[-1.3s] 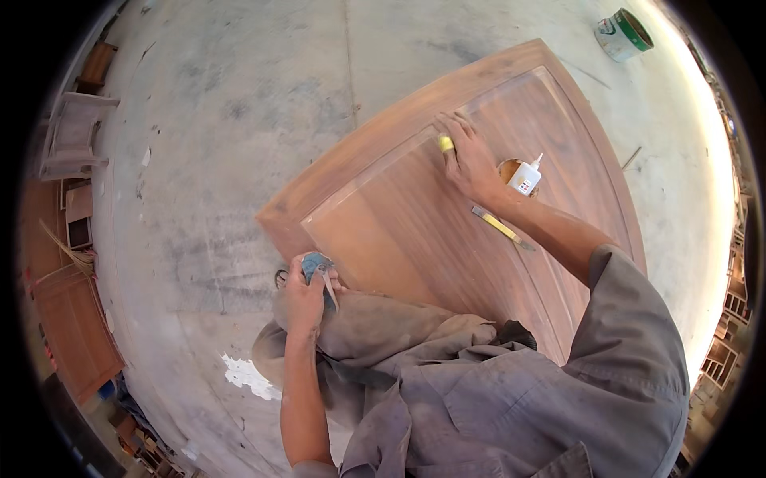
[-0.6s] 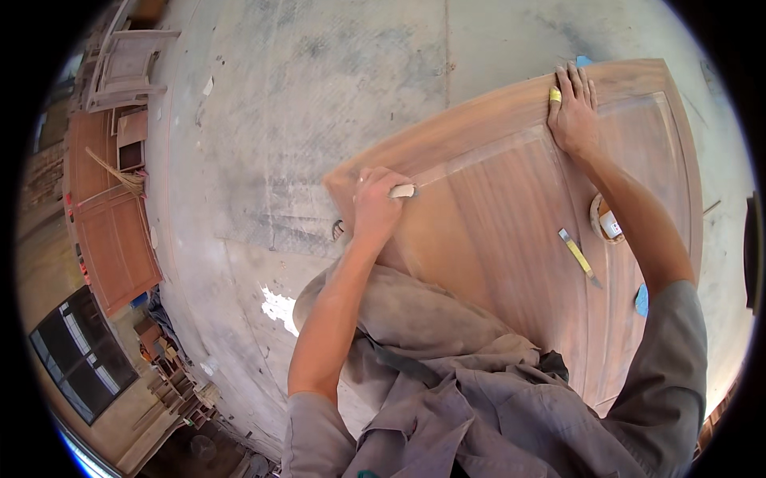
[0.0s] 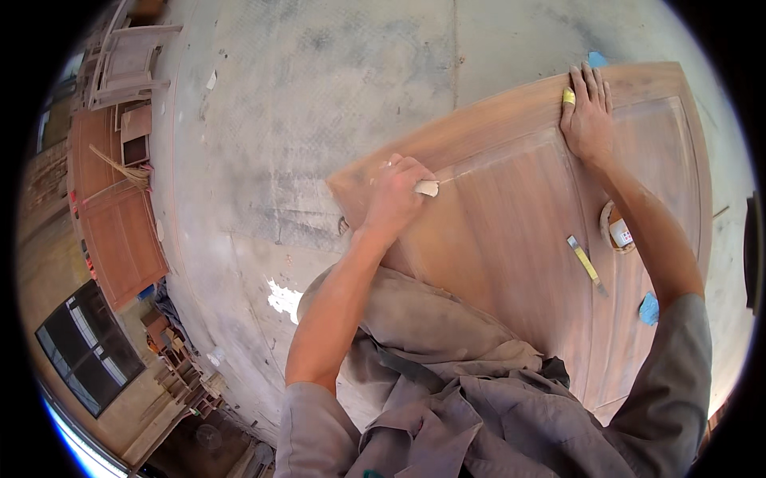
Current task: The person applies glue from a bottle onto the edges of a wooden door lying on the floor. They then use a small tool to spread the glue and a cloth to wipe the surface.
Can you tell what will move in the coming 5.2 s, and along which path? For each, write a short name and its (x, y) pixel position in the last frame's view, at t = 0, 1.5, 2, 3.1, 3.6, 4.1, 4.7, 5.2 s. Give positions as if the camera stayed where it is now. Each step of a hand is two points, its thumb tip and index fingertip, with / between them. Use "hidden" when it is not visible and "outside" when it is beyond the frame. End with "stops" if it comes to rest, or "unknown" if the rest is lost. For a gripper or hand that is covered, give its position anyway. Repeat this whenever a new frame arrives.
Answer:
folded blue sandpaper with white backing: (426, 188) (436, 189) (437, 189) (376, 191) stops
yellow-handled scraper blade: (585, 263) (585, 263) (585, 263) (584, 269) (473, 302) (472, 212) (470, 200) (480, 186)
left hand: (425, 187)/(430, 186) (428, 182)/(435, 175) (432, 188)/(437, 184) (347, 183)/(342, 182) (352, 183)/(348, 187) stops
right hand: (571, 92)/(575, 67) (567, 91)/(573, 66) (568, 94)/(574, 68) (587, 278)/(591, 259) (480, 301)/(470, 285) (491, 224)/(462, 196) (488, 219)/(460, 190) (512, 200)/(470, 181)

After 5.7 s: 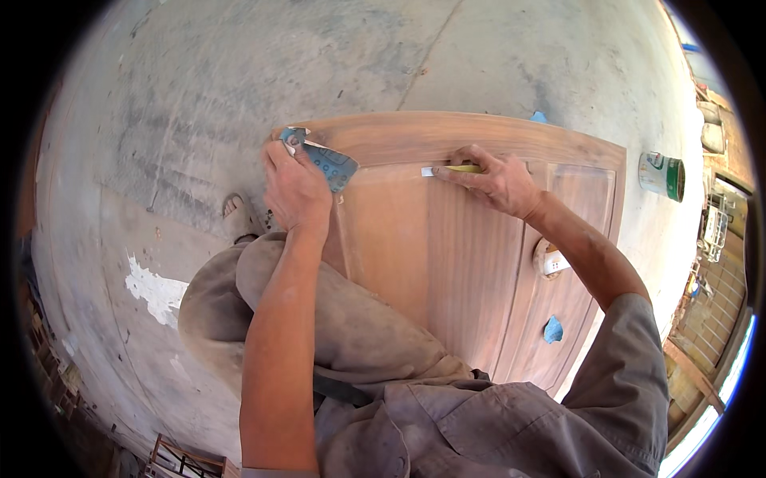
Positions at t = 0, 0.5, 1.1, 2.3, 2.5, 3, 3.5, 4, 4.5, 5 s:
folded blue sandpaper with white backing: (326, 160) (325, 162) (325, 162) (325, 163) (321, 163) (310, 160) (205, 218) (193, 272) (206, 266) (210, 268)
yellow-handled scraper blade: (456, 170) (450, 171) (444, 171) (447, 174) (446, 171) (482, 242) (502, 290) stops
left hand: (298, 144)/(284, 148) (298, 147)/(285, 149) (294, 141)/(284, 145) (295, 145)/(285, 145) (293, 147)/(282, 147) (287, 145)/(277, 145) (180, 213)/(173, 195) (174, 272)/(166, 266) (183, 262)/(175, 259) (186, 263)/(178, 259)
right hand: (471, 182)/(438, 170) (470, 182)/(430, 173) (463, 183)/(425, 174) (468, 188)/(430, 174) (468, 186)/(428, 171) (487, 259)/(490, 233) (540, 262)/(540, 254) (532, 241)/(529, 240) (528, 239)/(530, 235) (547, 219)/(547, 216)

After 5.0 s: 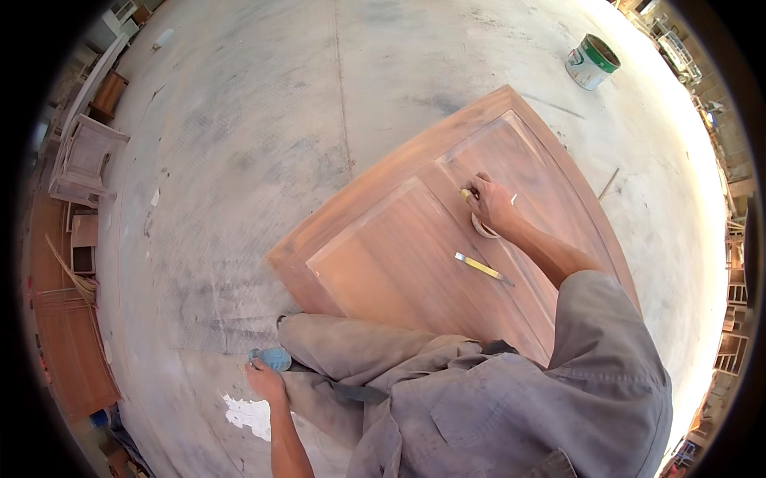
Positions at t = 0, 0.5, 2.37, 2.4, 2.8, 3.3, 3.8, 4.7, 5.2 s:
white glue bottle: (511, 202) (511, 202) (511, 202) (511, 202) (511, 202) (511, 202) (511, 202) (495, 209) (492, 202)
right hand: (466, 194)/(467, 191) (434, 165)/(436, 163) (437, 193)/(423, 166) (437, 193)/(422, 165) (437, 189)/(419, 167) (437, 194)/(420, 168) (431, 205)/(429, 179) (494, 219)/(511, 204) (494, 214)/(503, 201)

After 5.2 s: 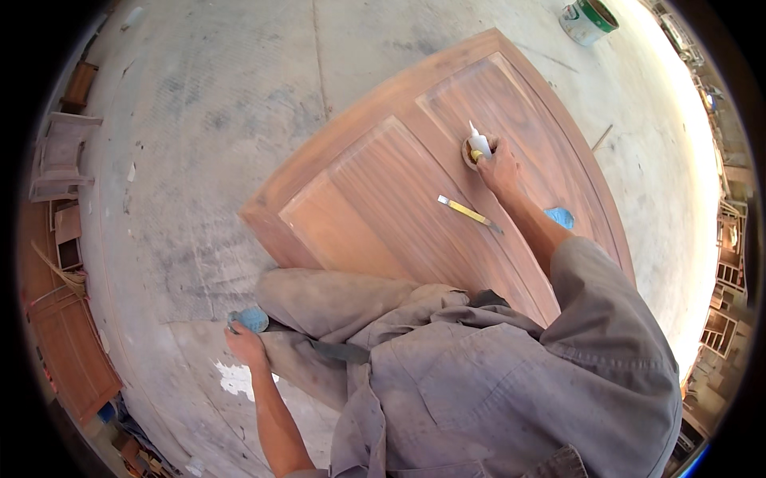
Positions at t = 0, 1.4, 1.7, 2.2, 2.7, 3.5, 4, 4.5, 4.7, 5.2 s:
white glue bottle: (479, 146) (422, 137) (419, 134) (418, 131) (422, 127) (413, 134) (415, 133) (414, 134) (413, 130) (505, 128)
right hand: (480, 158)/(490, 145) (429, 141)/(424, 130) (424, 135)/(422, 128) (420, 127)/(420, 128) (425, 123)/(424, 123) (415, 129)/(414, 130) (418, 130)/(416, 130) (416, 130)/(414, 129) (417, 130)/(415, 126) (510, 140)/(516, 128)

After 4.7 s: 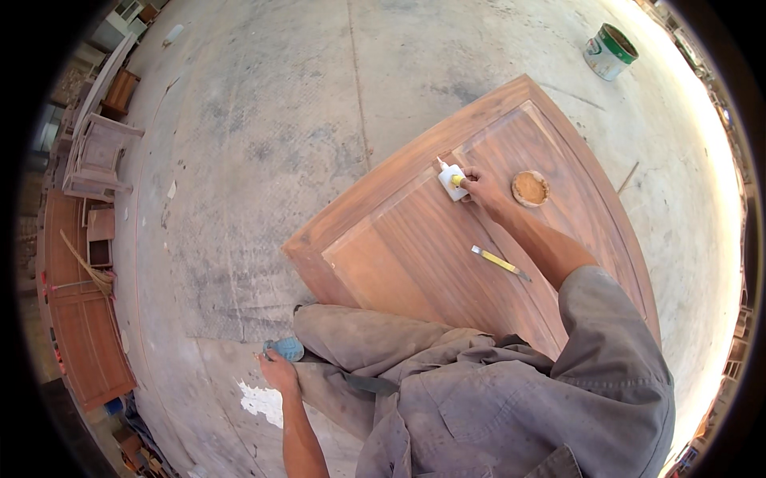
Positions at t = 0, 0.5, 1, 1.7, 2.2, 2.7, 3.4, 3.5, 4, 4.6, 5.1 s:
folded blue sandpaper with white backing: (286, 349) (284, 348) (282, 352) (387, 293) (392, 300) (427, 252) (469, 167) (469, 149) (450, 156) (456, 155) (447, 169)
white glue bottle: (454, 180) (538, 179) (530, 178) (537, 182) stops
left hand: (267, 349)/(261, 351) (268, 345)/(263, 348) (270, 350)/(267, 352) (363, 303)/(365, 297) (382, 307)/(383, 299) (354, 281)/(336, 261) (287, 348)/(277, 339) (291, 347)/(284, 341) (287, 336)/(286, 335) stops
right hand: (457, 180)/(455, 175) (542, 189)/(548, 178) (538, 185)/(545, 178) (429, 283)/(412, 263) (402, 300)/(378, 292) (439, 260)/(421, 239) (478, 188)/(472, 160) (476, 167)/(472, 138) (450, 178)/(446, 150) (459, 170)/(454, 144) (458, 185)/(447, 160)

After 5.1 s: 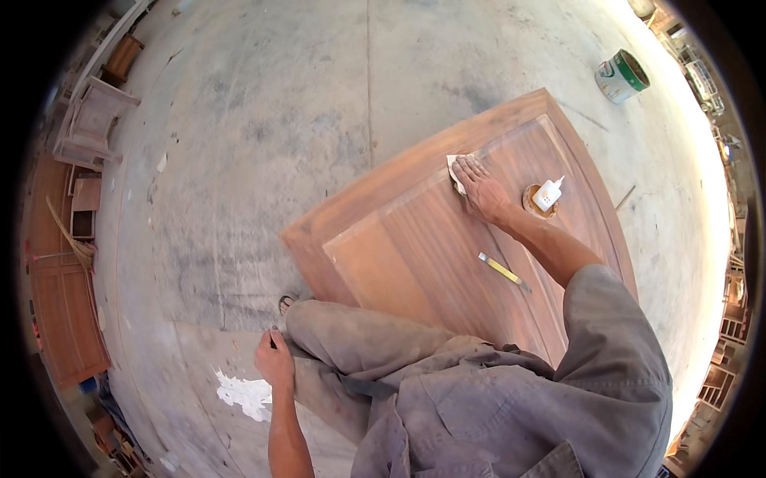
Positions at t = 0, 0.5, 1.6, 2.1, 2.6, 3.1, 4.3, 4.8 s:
folded blue sandpaper with white backing: (457, 168) (450, 174) (358, 297) (316, 293) (318, 280) stops
yellow-handled scraper blade: (504, 271) (504, 271) (486, 263) (486, 209) (467, 186) stops
left hand: (275, 330)/(275, 333) (274, 329)/(275, 333) (338, 315)/(337, 304) (300, 313)/(295, 298) (301, 299)/(296, 287) stops
right hand: (466, 186)/(457, 159) (456, 189)/(449, 161) (485, 264)/(487, 243) (490, 217)/(484, 196) (469, 197)/(458, 174) stops

